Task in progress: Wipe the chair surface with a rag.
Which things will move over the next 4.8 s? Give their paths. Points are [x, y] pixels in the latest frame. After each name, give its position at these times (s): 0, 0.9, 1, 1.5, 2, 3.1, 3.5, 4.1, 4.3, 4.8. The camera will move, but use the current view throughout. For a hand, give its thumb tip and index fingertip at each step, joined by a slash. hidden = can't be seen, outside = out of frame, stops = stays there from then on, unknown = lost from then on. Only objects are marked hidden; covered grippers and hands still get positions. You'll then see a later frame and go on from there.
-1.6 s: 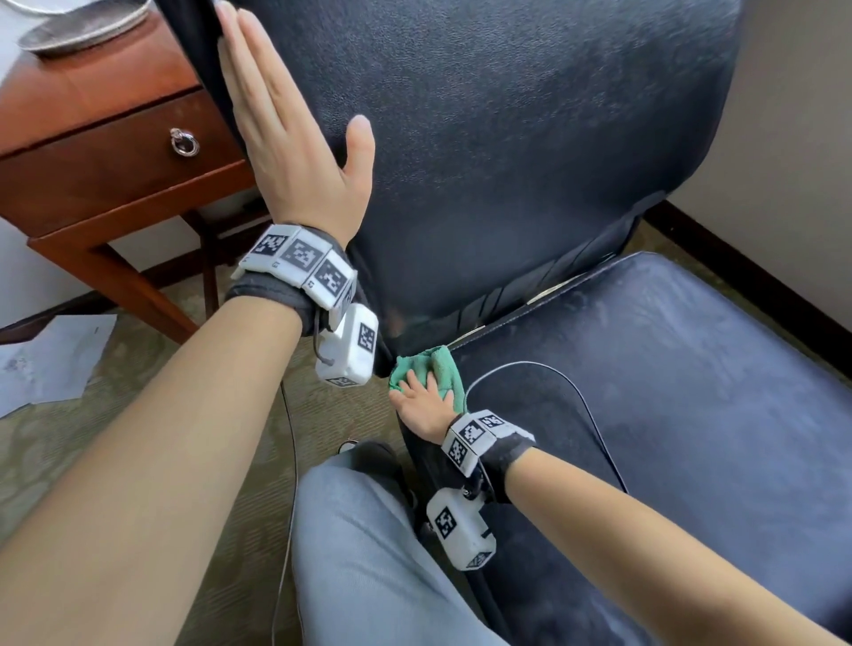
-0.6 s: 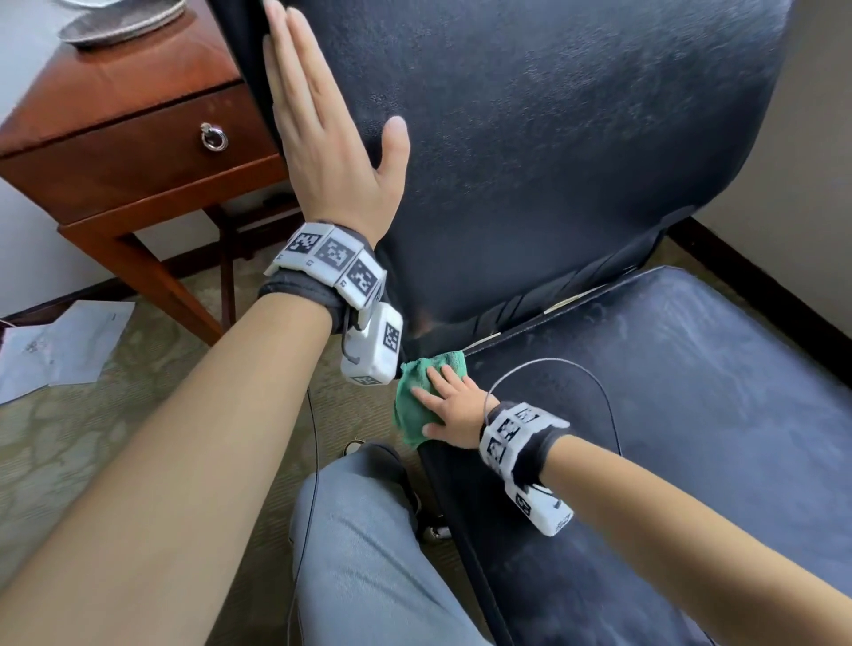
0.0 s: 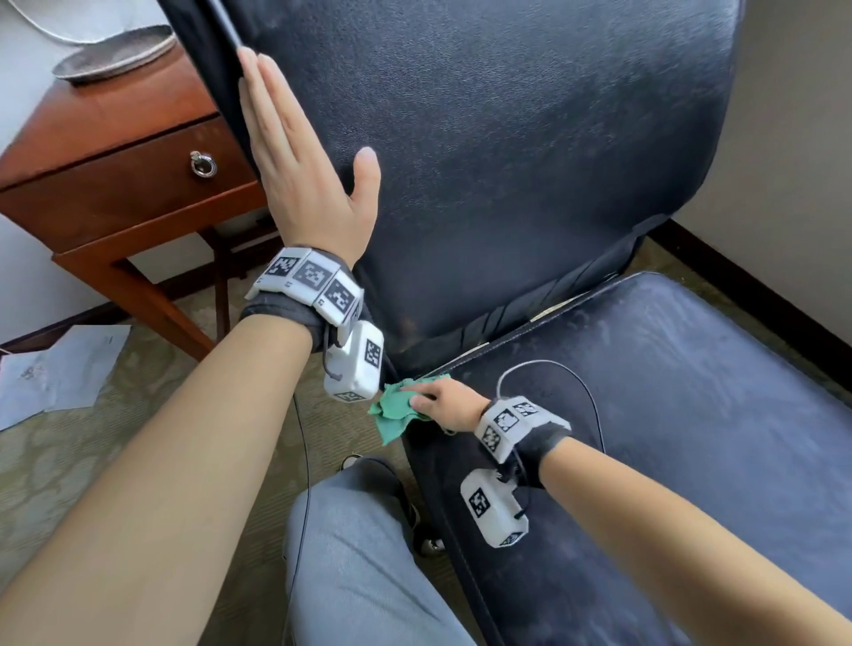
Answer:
green cleaning rag: [399, 406] [662, 206] [648, 204] [698, 184] [666, 198] [550, 277] [562, 274] [582, 269] [582, 266] [592, 261]
left hand: [364, 135]/[265, 79] [359, 149]/[259, 79] [356, 145]/[259, 82] [364, 134]/[265, 80] [365, 133]/[269, 79] [363, 136]/[268, 96] unknown
right hand: [410, 398]/[400, 388] [654, 220]/[654, 204] [628, 210]/[651, 199] [689, 186]/[681, 188] [664, 198]/[689, 196] [589, 261]/[593, 237] unknown

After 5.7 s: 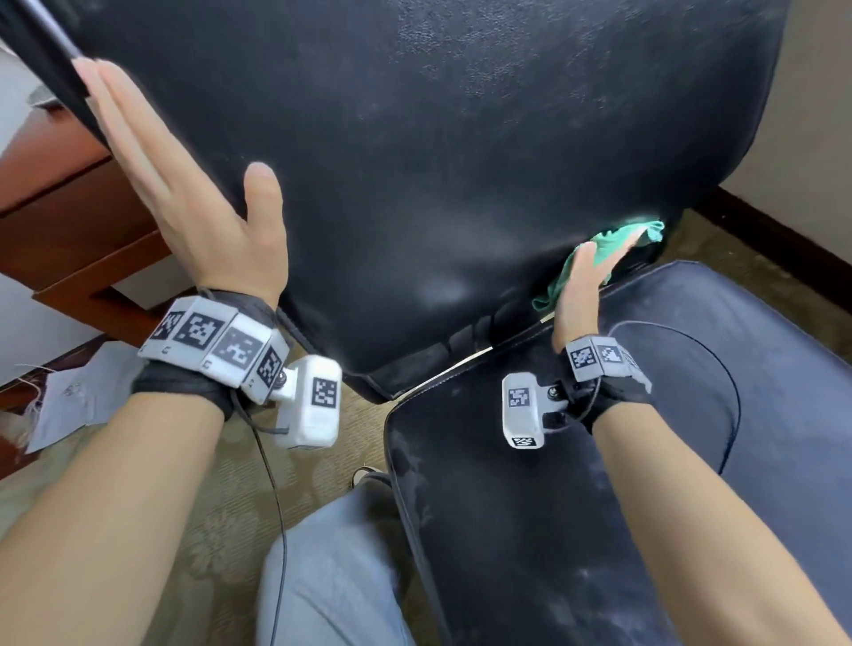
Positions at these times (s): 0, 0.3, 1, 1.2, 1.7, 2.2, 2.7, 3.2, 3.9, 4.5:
green cleaning rag: [602, 253] [606, 248] [648, 233] [593, 264] [610, 256] [614, 250] [628, 217] [677, 183] [533, 287] [558, 286]
left hand: [251, 153]/[131, 115] [250, 146]/[126, 100] [248, 145]/[129, 97] [247, 140]/[124, 100] [254, 138]/[128, 90] [271, 131]/[148, 78] [257, 136]/[142, 78] [273, 131]/[154, 78] [260, 134]/[155, 93] [267, 134]/[156, 90]
right hand: [585, 241]/[632, 221] [575, 252]/[622, 239] [633, 216]/[619, 234] [578, 256]/[614, 247] [606, 244]/[605, 255] [602, 234]/[638, 224] [587, 204]/[636, 196] [627, 201]/[679, 168] [519, 267]/[546, 257] [557, 266]/[534, 270]

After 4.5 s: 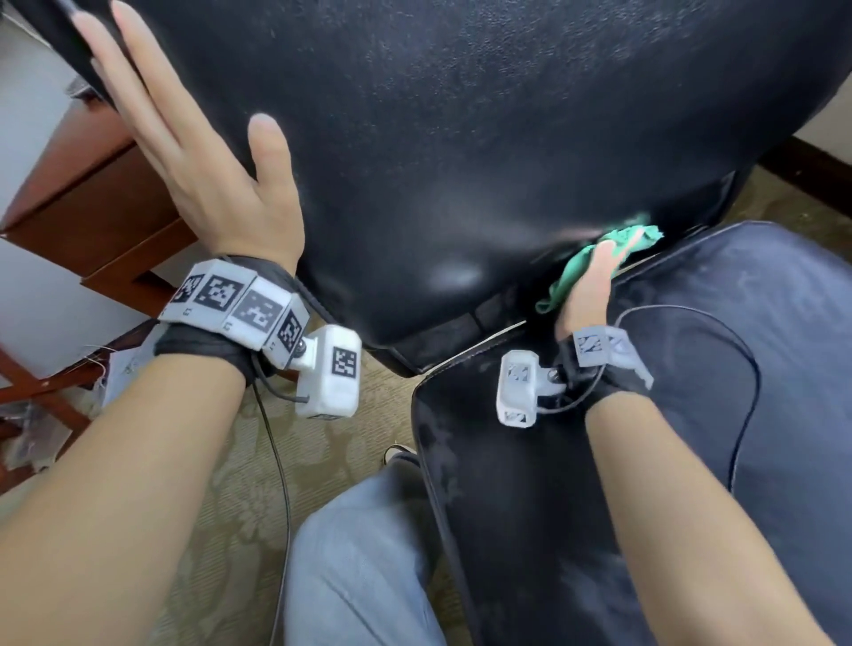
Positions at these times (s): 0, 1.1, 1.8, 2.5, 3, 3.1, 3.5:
green cleaning rag: [596, 258] [501, 300] [566, 270] hidden hidden hidden [473, 295]
right hand: [596, 236]/[568, 242] [482, 296]/[534, 257] [563, 247]/[544, 267] unknown

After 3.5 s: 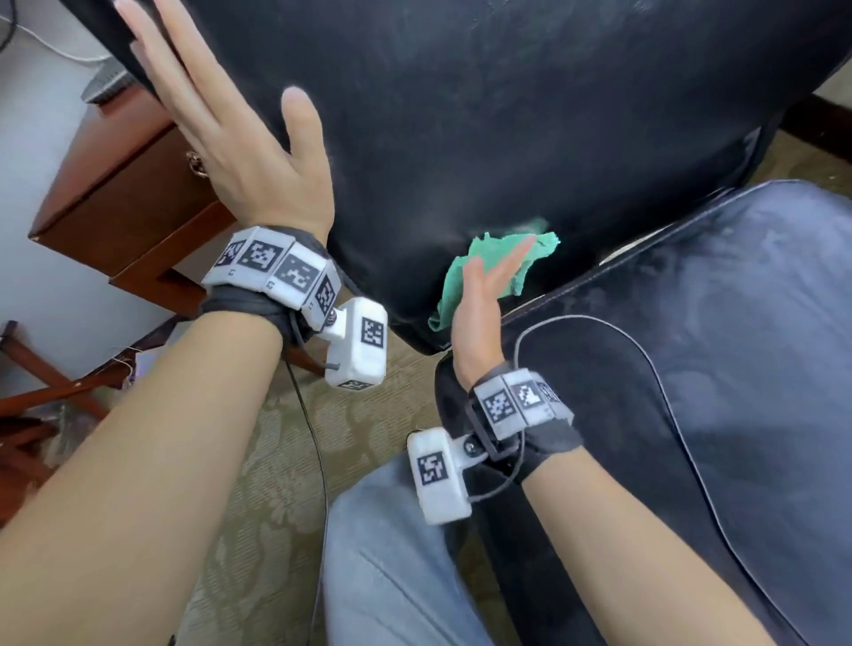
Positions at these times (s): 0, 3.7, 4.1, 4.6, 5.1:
green cleaning rag: [493, 269] hidden [471, 312] [459, 319] [455, 319]

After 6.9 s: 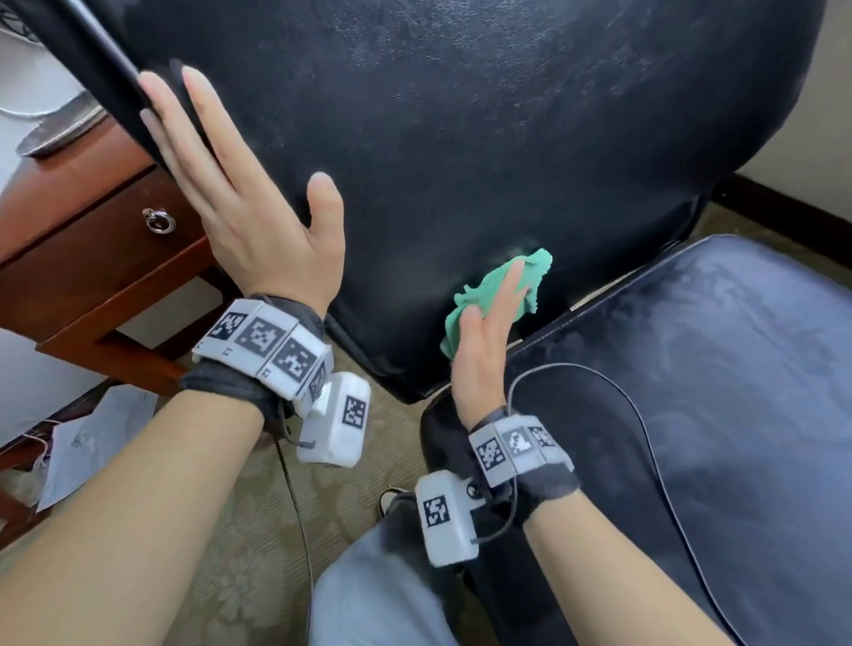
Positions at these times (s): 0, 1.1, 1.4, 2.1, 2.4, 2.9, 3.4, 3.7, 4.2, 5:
green cleaning rag: [495, 296] [679, 322] [684, 358] [680, 369] [729, 335] [789, 296] [779, 373] [762, 368] [715, 413] [567, 341]
left hand: [316, 162]/[194, 98] [590, 301]/[546, 247] [597, 319]/[594, 324] [701, 333]/[611, 313] [614, 329]/[607, 314] [618, 351]/[565, 320] [714, 392]/[727, 354] [696, 353]/[718, 334] [692, 306]/[700, 301] [528, 336]/[514, 335]
right hand: [473, 305]/[521, 254] [826, 228]/[653, 242] [741, 290]/[677, 279] [753, 327]/[702, 304] [842, 269]/[809, 249] [836, 180]/[801, 176] outside outside [693, 416]/[674, 390] [603, 283]/[582, 273]

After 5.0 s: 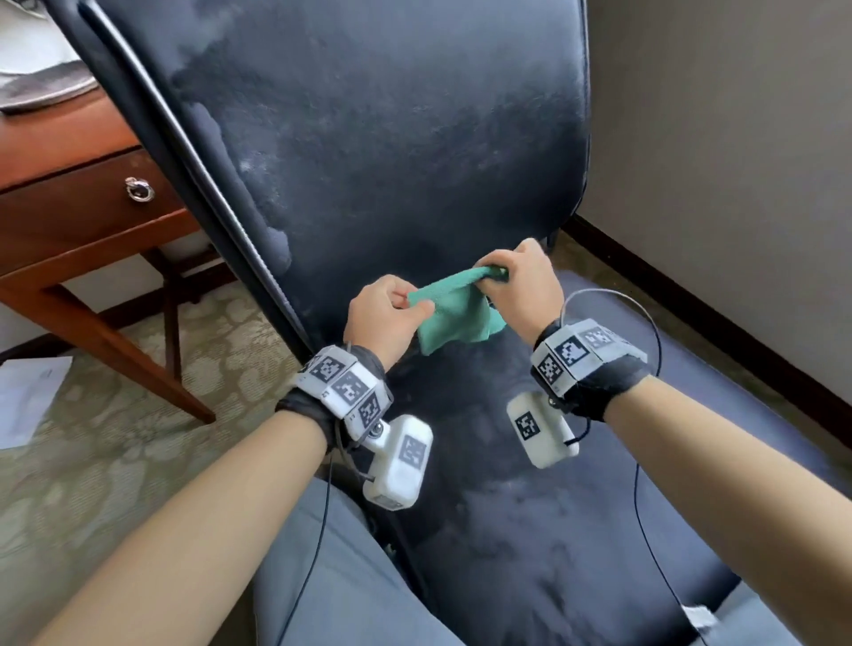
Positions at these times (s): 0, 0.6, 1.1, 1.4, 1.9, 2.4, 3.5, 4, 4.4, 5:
green cleaning rag: [455, 306] [414, 237] [539, 179] [428, 280] [469, 210] [422, 272] [458, 178] [412, 255] [381, 302] [389, 263]
left hand: [430, 297]/[421, 295] [333, 243]/[252, 197] [327, 235]/[241, 198] [335, 239]/[244, 196] [328, 259]/[243, 194] [326, 260]/[248, 200] [327, 261]/[246, 195] [335, 261]/[251, 200] [314, 270]/[256, 199] [277, 283]/[248, 197]
right hand: [481, 274]/[470, 267] [387, 249]/[418, 214] [508, 186]/[541, 169] [405, 284]/[445, 255] [435, 212]/[470, 181] [436, 269]/[424, 245] [423, 187]/[449, 139] [379, 269]/[396, 225] [368, 317]/[370, 278] [362, 262]/[385, 223]

